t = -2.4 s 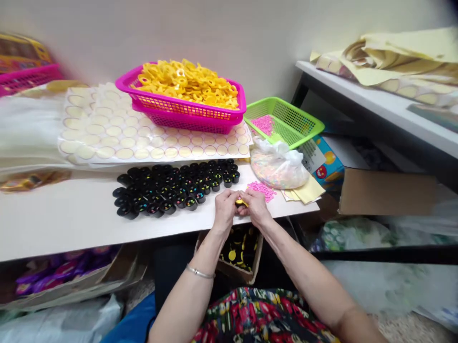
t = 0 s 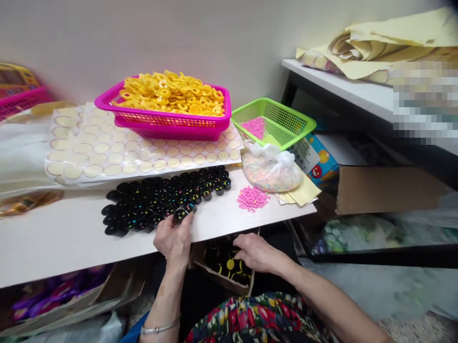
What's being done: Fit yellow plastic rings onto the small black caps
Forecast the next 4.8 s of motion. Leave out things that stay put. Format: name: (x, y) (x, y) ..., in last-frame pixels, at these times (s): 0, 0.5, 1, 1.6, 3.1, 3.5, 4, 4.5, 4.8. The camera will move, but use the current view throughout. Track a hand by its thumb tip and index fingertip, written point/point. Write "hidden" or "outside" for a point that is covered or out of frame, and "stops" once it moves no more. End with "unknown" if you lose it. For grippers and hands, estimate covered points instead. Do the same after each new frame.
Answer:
small black cap: (180, 215) (229, 222) (232, 218) stops
left hand: (190, 213)/(179, 215) (234, 225)/(230, 221) (237, 221)/(233, 217) stops
right hand: (237, 254)/(237, 253) (259, 213)/(256, 217) (257, 210)/(256, 215) (259, 208)/(259, 213) (234, 216)/(235, 223) (238, 172)/(236, 172) (237, 177)/(235, 178) (242, 181)/(238, 181) (241, 179)/(237, 179)

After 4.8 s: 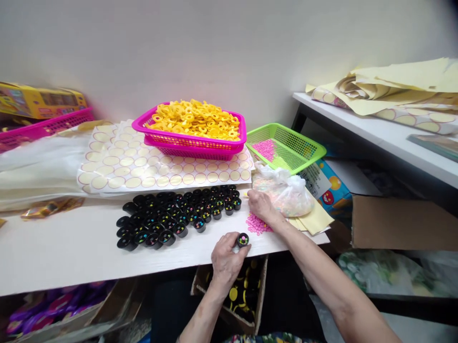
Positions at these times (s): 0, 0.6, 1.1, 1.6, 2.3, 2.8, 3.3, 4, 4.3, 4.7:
yellow plastic ring with tab: hidden hidden (246, 244) (248, 231) (243, 235) (244, 238) (243, 239) (246, 232) (245, 234) (250, 251)
left hand: (246, 245)/(243, 239) (240, 239)/(240, 236) (245, 249)/(242, 247) (245, 235)/(246, 235) (236, 232)/(240, 238) (245, 231)/(243, 239) (244, 232)/(241, 241) (247, 225)/(242, 235) (242, 231)/(245, 239) (255, 263)/(252, 247)
right hand: (253, 198)/(248, 198) (248, 252)/(239, 252) (252, 242)/(255, 233) (243, 241)/(242, 232) (245, 243)/(244, 241) (241, 244)/(239, 240) (244, 231)/(242, 237) (239, 236)/(243, 235) (241, 236)/(244, 237) (249, 254)/(251, 252)

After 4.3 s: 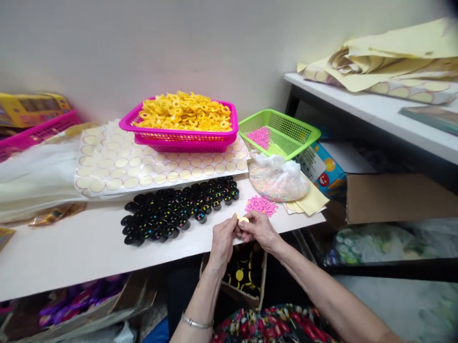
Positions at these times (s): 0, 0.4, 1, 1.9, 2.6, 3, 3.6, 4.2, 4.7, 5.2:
yellow plastic ring with tab: (243, 220) (249, 235) (267, 271) (255, 274) (258, 276) (251, 278) hidden hidden hidden hidden
left hand: (240, 218)/(244, 225) (255, 246)/(251, 232) (274, 289)/(274, 266) (262, 295)/(262, 272) (267, 296)/(268, 277) (261, 293)/(260, 284) (181, 216)/(178, 211) (189, 172)/(187, 163) unknown
right hand: (239, 222)/(243, 223) (248, 238)/(250, 236) (272, 268)/(256, 256) (265, 304)/(241, 266) (264, 297)/(245, 274) (252, 298)/(242, 279) (239, 283)/(233, 267) (262, 190)/(257, 187) (214, 127)/(216, 121) (207, 136)/(206, 127)

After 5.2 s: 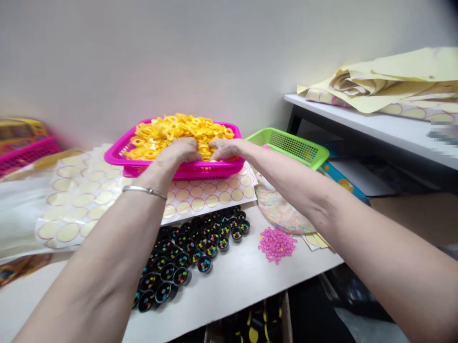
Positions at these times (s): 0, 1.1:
handful of yellow plastic rings: (204, 150) (220, 121)
left hand: (202, 165)/(199, 156) (214, 130)/(214, 129)

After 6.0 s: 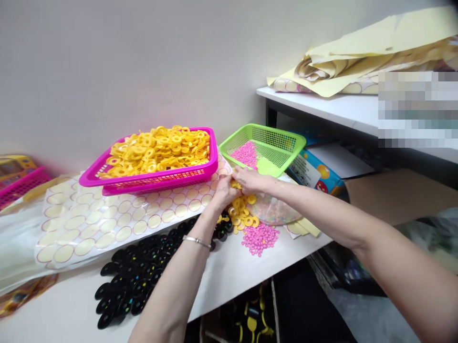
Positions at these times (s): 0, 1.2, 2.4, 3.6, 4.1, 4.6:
small black cap: (221, 233) (221, 233) (222, 237) (235, 260) (238, 264) (239, 263)
left hand: (240, 192)/(241, 180) (228, 180)/(228, 184) (225, 241)/(225, 240) (240, 263)/(235, 254) (242, 269)/(237, 256) (245, 269)/(242, 259)
right hand: (243, 190)/(235, 180) (235, 185)/(230, 184) (264, 254)/(261, 253) (264, 257)/(263, 264) (266, 257)/(266, 264) (253, 259)/(249, 262)

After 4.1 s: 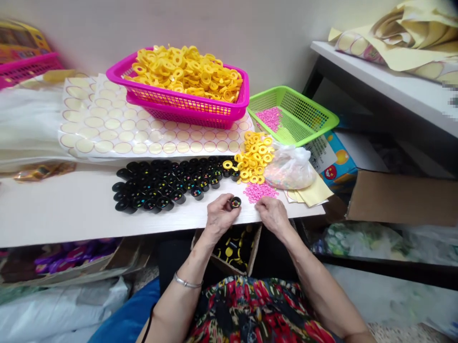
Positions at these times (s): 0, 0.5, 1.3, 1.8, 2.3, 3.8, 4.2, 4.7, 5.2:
yellow plastic ring with tab: hidden hidden hidden hidden hidden (238, 212) (236, 202) (237, 201) (239, 205)
left hand: (238, 207)/(236, 197) (240, 208)/(239, 200) (238, 209)/(240, 201) (238, 210)/(241, 201) (238, 210)/(241, 199) (236, 201)/(238, 204) (233, 197)/(233, 199) (237, 195)/(239, 199) (238, 195)/(238, 200)
right hand: (259, 205)/(258, 210) (251, 200)/(247, 203) (240, 201)/(238, 207) (240, 200)/(238, 207) (236, 203)/(232, 206) (236, 203)/(237, 199) (238, 208)/(237, 210) (237, 207)/(241, 208) (238, 195)/(237, 202)

